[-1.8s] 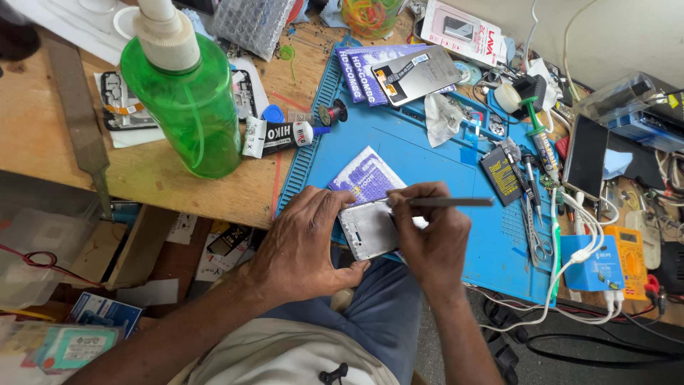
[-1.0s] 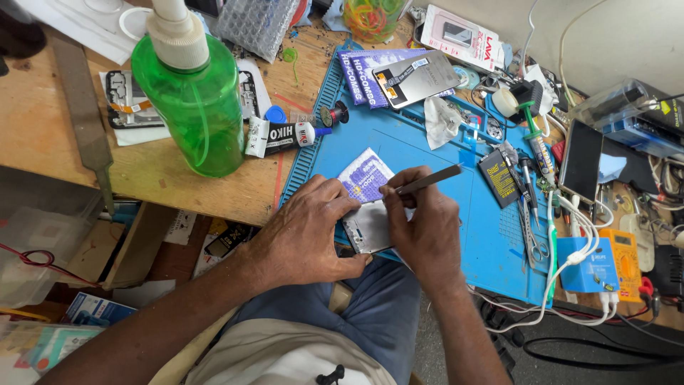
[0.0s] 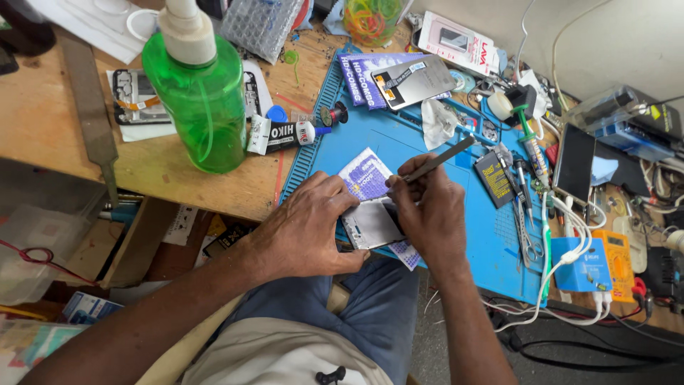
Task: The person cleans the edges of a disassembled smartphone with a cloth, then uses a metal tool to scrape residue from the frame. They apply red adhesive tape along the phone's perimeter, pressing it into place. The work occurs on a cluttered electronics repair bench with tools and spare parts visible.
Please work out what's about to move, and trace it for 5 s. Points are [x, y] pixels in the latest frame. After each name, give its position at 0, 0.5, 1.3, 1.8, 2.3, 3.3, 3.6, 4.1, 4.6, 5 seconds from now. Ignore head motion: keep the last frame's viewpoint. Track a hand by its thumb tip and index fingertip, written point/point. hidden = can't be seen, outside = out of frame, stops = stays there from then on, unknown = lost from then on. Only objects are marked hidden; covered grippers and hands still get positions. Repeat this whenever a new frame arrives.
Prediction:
silver and black smartphone frame: [385, 220] [393, 222] [389, 236] [392, 217] [395, 214] stops
thin metal scraping tool: [432, 164] [493, 203] [472, 235] [451, 227] [449, 227] [443, 232] [442, 225] [441, 220] [440, 228] [441, 220]
left hand: [362, 255]/[352, 204] [347, 230]/[354, 203] [350, 257]/[385, 218] [361, 229]/[386, 211] stops
right hand: [388, 179]/[400, 172] [441, 197]/[442, 184] [445, 219]/[440, 207] [417, 207]/[414, 195] [412, 206]/[410, 194] [407, 203]/[408, 192] stops

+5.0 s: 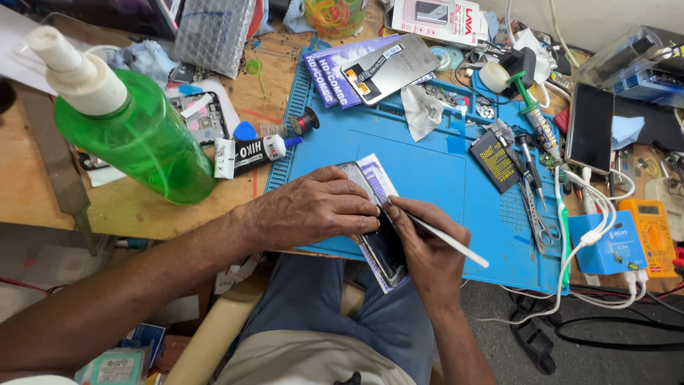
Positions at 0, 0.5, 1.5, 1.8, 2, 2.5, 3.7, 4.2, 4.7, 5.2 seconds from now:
thin metal scraping tool: [434, 231] [436, 238] [437, 226] [431, 227] [436, 223] [450, 219] [480, 284] [422, 187] [420, 191] [413, 191]
right hand: [393, 212]/[393, 200] [395, 214]/[394, 202] [397, 208]/[394, 198] [391, 209]/[390, 198] [395, 212]/[395, 200] [407, 205]/[405, 194] [434, 264]/[433, 249] [379, 181]/[378, 171] [377, 181]/[376, 172] [372, 183]/[370, 171]

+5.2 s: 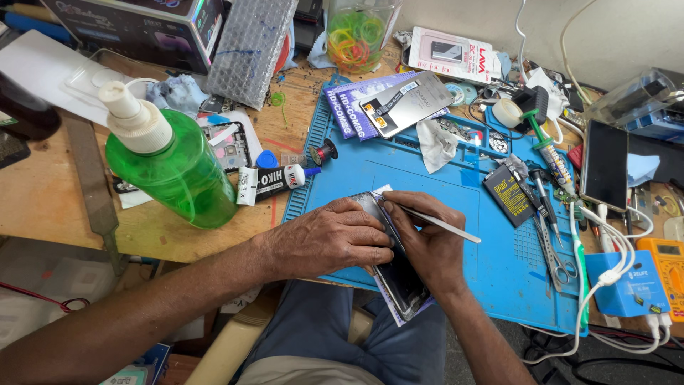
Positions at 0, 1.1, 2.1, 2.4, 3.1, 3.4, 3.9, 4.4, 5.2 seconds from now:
silver and black smartphone frame: [393, 255] [394, 258] [393, 260] [394, 261] [410, 259] [419, 263] [399, 268] [411, 263] [406, 263]
thin metal scraping tool: [430, 219] [422, 200] [422, 200] [429, 209] [476, 221] [516, 258] [484, 216] stops
small white cleaning cloth: [436, 144] [436, 144] [436, 144] [436, 144] [436, 144] [436, 144] [436, 144] [376, 209] [403, 216]
left hand: [369, 276]/[390, 258] [369, 275]/[390, 259] [369, 277]/[391, 259] [368, 277]/[393, 259] [382, 282]/[408, 262] [371, 284]/[385, 261] [373, 315]/[389, 272] [378, 313]/[398, 265] [380, 305]/[397, 264]
right hand: [389, 210]/[388, 198] [388, 196]/[389, 190] [386, 197]/[387, 190] [386, 198]/[386, 192] [426, 209]/[423, 198] [460, 236]/[460, 223] [459, 173]/[472, 176] [394, 209]/[383, 195] [407, 220]/[413, 218]

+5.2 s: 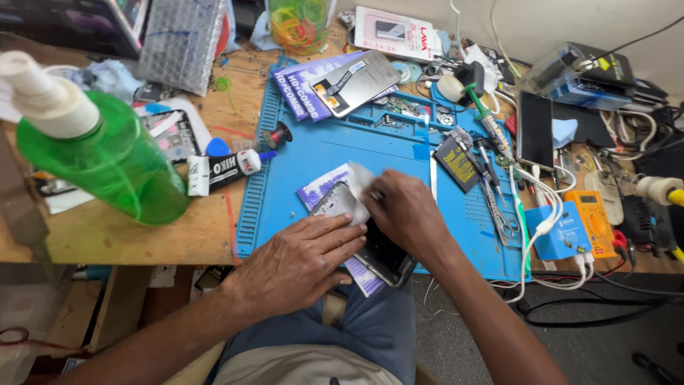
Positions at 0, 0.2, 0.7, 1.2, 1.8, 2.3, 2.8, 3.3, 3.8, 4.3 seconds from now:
silver and black smartphone frame: [368, 240] [368, 234] [369, 237] [370, 241] [369, 229] [367, 229] [365, 224] [365, 219] [352, 226] [377, 260]
small white cleaning cloth: [359, 192] [411, 226] [372, 202] [400, 229] [428, 230] [429, 230] [418, 266] [310, 246] [392, 226] [286, 236]
left hand: [347, 283]/[359, 242] [348, 282]/[361, 239] [346, 279]/[360, 237] [355, 262]/[373, 212] [354, 260]/[359, 205] [355, 262]/[365, 202] [317, 252]/[336, 186] [298, 239]/[324, 187] [350, 302]/[364, 241] [362, 327]/[371, 262]
right hand: [365, 199]/[371, 197] [414, 241]/[417, 238] [376, 209]/[382, 208] [399, 228]/[399, 221] [426, 234]/[420, 226] [430, 236]/[427, 223] [429, 273]/[427, 260] [335, 264]/[324, 254] [405, 229]/[402, 216] [317, 213]/[298, 207]

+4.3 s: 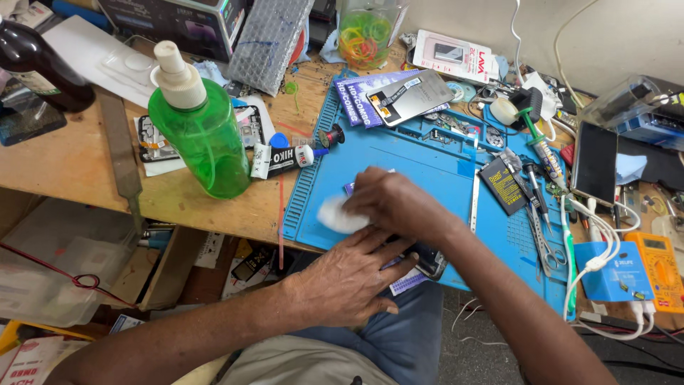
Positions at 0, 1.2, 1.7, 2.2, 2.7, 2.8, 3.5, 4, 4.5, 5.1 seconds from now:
silver and black smartphone frame: [419, 252] [392, 203] [386, 204] [383, 201] [388, 202] [388, 205] [394, 203] [391, 207] stops
thin metal scraping tool: [474, 205] [474, 205] [474, 205] [474, 205] [474, 205] [474, 205] [488, 248] [468, 263] [461, 265] [456, 261]
small white cleaning cloth: [340, 215] [458, 226] [402, 200] [407, 201] [476, 168] [435, 168] stops
left hand: [396, 312]/[412, 253] [392, 251]/[409, 213] [379, 254]/[402, 220] [378, 251]/[400, 216] [376, 251]/[402, 217] [380, 248]/[404, 217] [387, 252]/[409, 210] [387, 241]/[400, 211] stops
right hand: [369, 202]/[353, 194] [473, 232]/[472, 218] [404, 192]/[409, 192] [412, 198]/[419, 199] [482, 182]/[488, 168] [488, 195]/[494, 176] [493, 251]/[497, 213] [446, 248]/[451, 234] [433, 243]/[435, 229] [430, 241]/[431, 225]

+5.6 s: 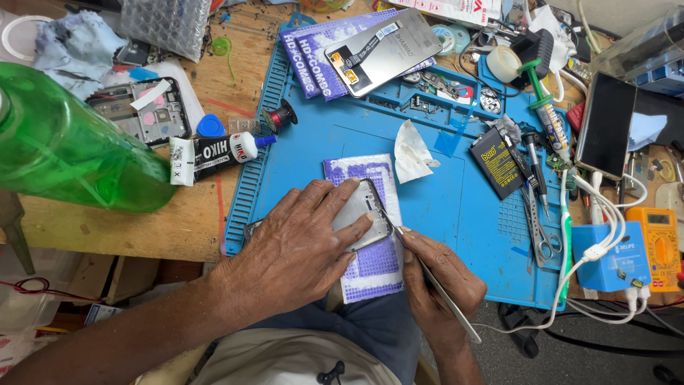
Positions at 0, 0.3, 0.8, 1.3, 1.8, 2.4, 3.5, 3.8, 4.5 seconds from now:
thin metal scraping tool: [434, 281] [430, 280] [432, 298] [437, 316] [436, 316] [423, 315] [413, 313] [411, 310] [405, 316]
right hand: [406, 250]/[407, 234] [404, 249]/[407, 232] [398, 245]/[399, 227] [405, 251]/[405, 235] [401, 248]/[400, 231] [399, 248]/[398, 231] stops

